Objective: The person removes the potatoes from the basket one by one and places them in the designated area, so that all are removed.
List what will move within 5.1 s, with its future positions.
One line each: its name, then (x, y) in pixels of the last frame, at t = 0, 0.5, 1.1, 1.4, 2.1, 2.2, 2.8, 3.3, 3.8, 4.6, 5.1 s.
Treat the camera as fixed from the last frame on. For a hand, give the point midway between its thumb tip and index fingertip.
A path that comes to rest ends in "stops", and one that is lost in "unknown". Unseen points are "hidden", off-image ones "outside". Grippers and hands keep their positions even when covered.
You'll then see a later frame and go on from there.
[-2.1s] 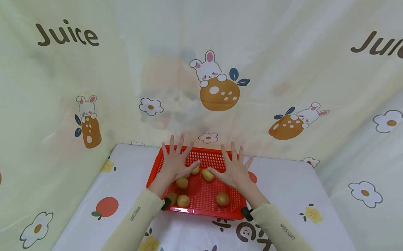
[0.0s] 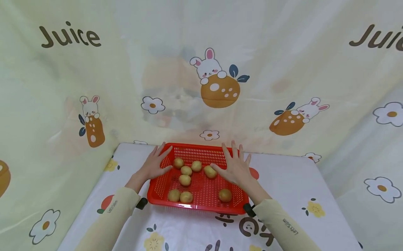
yellow potato: (210, 172) (210, 172) (210, 172) (210, 172) (210, 172) (210, 172) (210, 172) (214, 169) (223, 152) (256, 152) (258, 166)
right hand: (223, 153) (225, 152) (223, 150) (221, 151) (218, 163) (218, 164) (216, 166) (220, 163) (230, 147) (263, 147) (264, 162)

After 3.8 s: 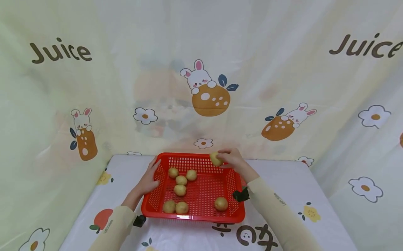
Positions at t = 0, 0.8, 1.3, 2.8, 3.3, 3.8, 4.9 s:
yellow potato: (217, 159) (249, 157) (252, 171) (250, 178) stops
right hand: (223, 153) (256, 152) (258, 167) (251, 155) (222, 152) (206, 161) (197, 170)

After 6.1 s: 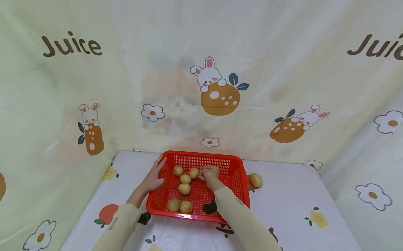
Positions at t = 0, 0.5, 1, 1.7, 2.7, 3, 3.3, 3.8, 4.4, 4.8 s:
yellow potato: (194, 173) (194, 173) (192, 173) (198, 169) (255, 156) (272, 170) (273, 179) (271, 182) stops
right hand: (206, 168) (201, 168) (200, 168) (206, 165) (263, 153) (279, 168) (281, 176) (280, 176) (262, 151) (230, 152)

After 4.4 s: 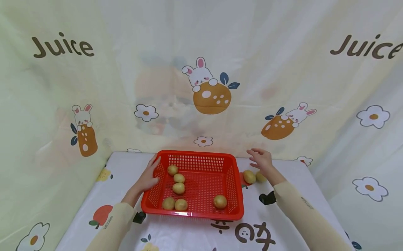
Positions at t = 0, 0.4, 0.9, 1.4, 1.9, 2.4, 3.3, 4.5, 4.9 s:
yellow potato: (179, 178) (179, 178) (179, 178) (179, 178) (179, 178) (178, 177) (182, 173) (239, 161) (262, 172)
right hand: (254, 149) (223, 150) (200, 168) (190, 176) (187, 175) (186, 174) (191, 169) (246, 158) (268, 169)

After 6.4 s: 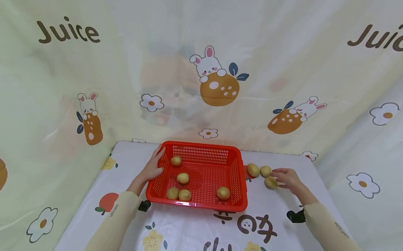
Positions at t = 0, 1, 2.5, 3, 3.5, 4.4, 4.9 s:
yellow potato: (183, 178) (183, 178) (182, 179) (194, 168) (222, 155) (265, 173) (270, 185)
right hand: (276, 171) (213, 153) (187, 173) (200, 163) (228, 151) (270, 169) (275, 180)

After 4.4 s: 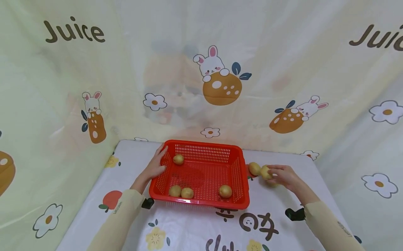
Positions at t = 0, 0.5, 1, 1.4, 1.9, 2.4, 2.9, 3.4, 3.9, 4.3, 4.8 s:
yellow potato: (266, 172) (271, 183) (268, 193) (269, 194) (271, 195) (271, 195) hidden hidden hidden hidden hidden
right hand: (271, 167) (277, 179) (274, 187) (275, 186) (272, 174) (254, 162) (242, 156) (227, 162) (223, 174) (225, 184) (226, 187)

